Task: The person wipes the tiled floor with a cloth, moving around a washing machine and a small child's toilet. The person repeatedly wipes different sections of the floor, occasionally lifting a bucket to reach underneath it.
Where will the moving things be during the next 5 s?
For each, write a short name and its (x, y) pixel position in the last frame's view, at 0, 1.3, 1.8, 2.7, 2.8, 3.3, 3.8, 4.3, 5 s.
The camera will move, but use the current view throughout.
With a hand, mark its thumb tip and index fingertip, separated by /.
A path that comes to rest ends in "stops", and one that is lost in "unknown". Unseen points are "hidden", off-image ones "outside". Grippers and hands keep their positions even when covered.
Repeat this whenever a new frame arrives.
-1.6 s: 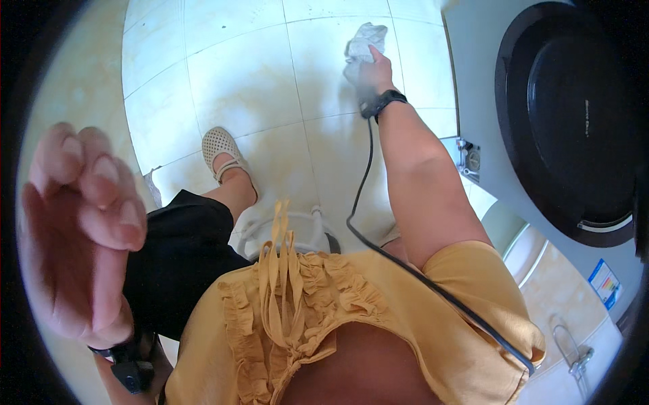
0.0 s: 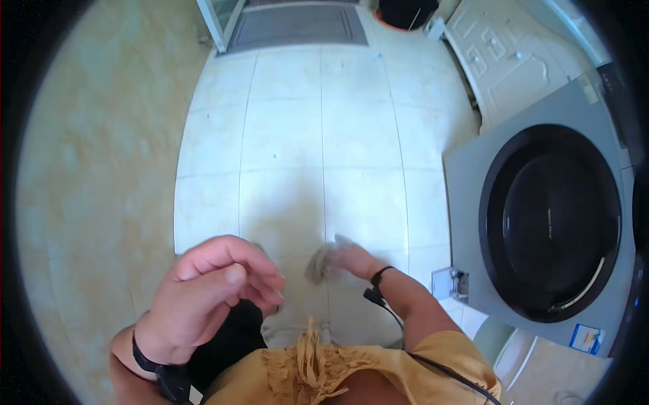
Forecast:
white cleaning cloth: (324, 260) (400, 218) (311, 150) (365, 397) (352, 391) (422, 301) (352, 387) (377, 357) (439, 271)
left hand: (242, 258)/(267, 266) (310, 153)/(324, 125) (289, 96)/(340, 133) (262, 147)/(279, 166) (288, 178)/(299, 192) (305, 219)/(312, 228) (297, 221)/(297, 220) (350, 258)/(340, 240) (399, 243)/(378, 219)
right hand: (342, 262)/(333, 259) (423, 220)/(404, 176) (291, 146)/(335, 107) (362, 393)/(366, 391) (346, 386)/(347, 385) (422, 308)/(433, 301) (337, 382)/(337, 379) (370, 354)/(370, 354) (439, 273)/(455, 268)

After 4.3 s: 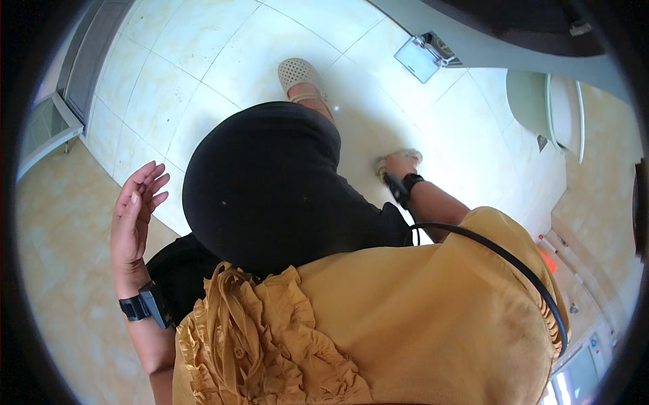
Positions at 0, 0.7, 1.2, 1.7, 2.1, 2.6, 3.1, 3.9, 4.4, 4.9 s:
white cleaning cloth: (396, 162) (363, 40) (376, 40) outside (341, 7) outside (325, 32) outside (303, 15) (334, 52)
left hand: (135, 187)/(154, 162) (109, 173)/(133, 140) (87, 186)/(116, 153) (90, 166)/(124, 149) (103, 155)/(131, 141) (121, 139)/(143, 125) (94, 129)/(114, 105) (103, 156)/(110, 117) (96, 145)/(120, 120) (88, 144)/(115, 122)
right hand: (385, 165)/(388, 163) (361, 42)/(381, 25) (356, 41)/(404, 41) (313, 4)/outside (344, 19)/(347, 0) outside (345, 50)/(335, 31) outside (303, 28)/(307, 1) (351, 50)/(332, 53)

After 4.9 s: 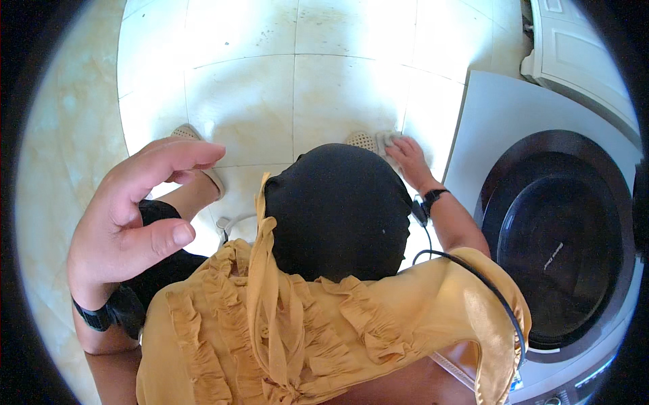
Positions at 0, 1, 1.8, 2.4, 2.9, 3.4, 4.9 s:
white cleaning cloth: (387, 145) (382, 15) (359, 129) (289, 50) (278, 47) (360, 107) (369, 192)
right hand: (398, 156)/(386, 147) (397, 11)/outside (344, 136)/(366, 133) (299, 62)/(294, 36) (288, 49)/(291, 41) (362, 114)/(367, 91) (379, 172)/(392, 169)

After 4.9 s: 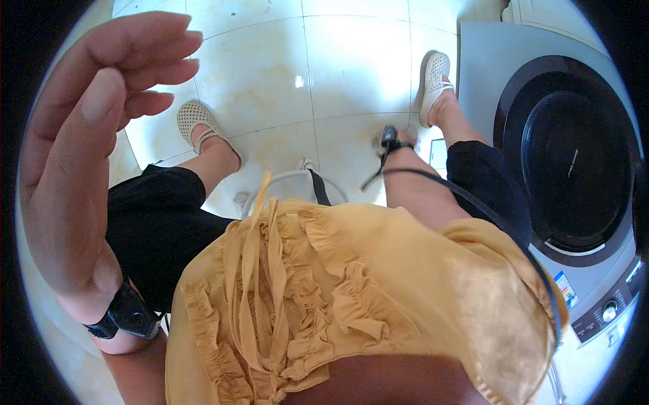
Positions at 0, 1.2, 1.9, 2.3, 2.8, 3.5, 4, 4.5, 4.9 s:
white cleaning cloth: (391, 139) (299, 83) (280, 18) (267, 102) outside (268, 50) (239, 106) outside (193, 57)
left hand: (122, 64)/(170, 33) (75, 122)/(130, 72) (66, 106)/(116, 65) (60, 112)/(114, 74) (85, 64)/(109, 44) (35, 191)/(40, 156) unknown
right hand: (399, 117)/(409, 113) (325, 94)/(303, 90) (285, 34)/(284, 19) (267, 114)/(264, 109) (289, 13)/outside (283, 58)/(268, 43) (249, 111)/(240, 112) (216, 8)/outside (204, 61)/(202, 59)

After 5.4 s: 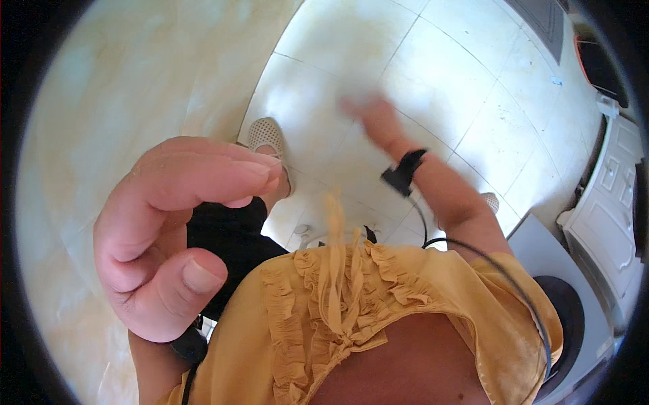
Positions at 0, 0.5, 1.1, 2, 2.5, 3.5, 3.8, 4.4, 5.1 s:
white cleaning cloth: (356, 95) (387, 32) (321, 187) (285, 129) (347, 11) outside outside (279, 109) outside
left hand: (204, 292)/(234, 171) (181, 222)/(224, 139) (136, 211)/(167, 145) (114, 205)/(144, 150) (140, 85)/(170, 81) (189, 44)/(207, 44) (189, 42)/(206, 45) (192, 25)/(209, 44) (190, 40)/(210, 44)
right hand: (362, 112)/(353, 97) (392, 45)/(385, 34) (323, 195)/(320, 194) (287, 144)/(278, 143) (352, 11)/(342, 3) outside outside (277, 121)/(273, 118) outside

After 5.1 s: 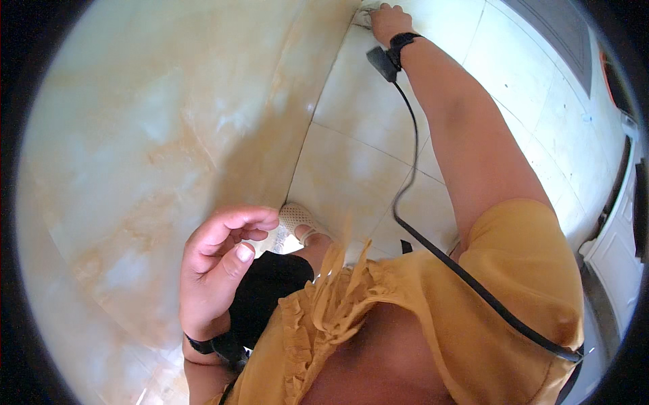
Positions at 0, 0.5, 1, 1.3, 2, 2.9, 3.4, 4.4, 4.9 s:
white cleaning cloth: (369, 14) (380, 79) (363, 52) (351, 78) (326, 95) (405, 43) (352, 87) (437, 3) (486, 62)
left hand: (251, 248)/(263, 212) (257, 234)/(268, 206) (270, 253)/(281, 220) (268, 266)/(280, 232) (269, 255)/(283, 219) (252, 238)/(266, 208) (260, 240)/(271, 211) (266, 248)/(282, 217) (263, 242)/(274, 208)
right hand: (380, 23)/(369, 14) (392, 88)/(389, 83) (375, 60)/(368, 36) (341, 90)/(339, 83) (335, 99)/(334, 94) (409, 51)/(408, 49) (340, 103)/(337, 98) (435, 5)/outside (491, 71)/(491, 61)

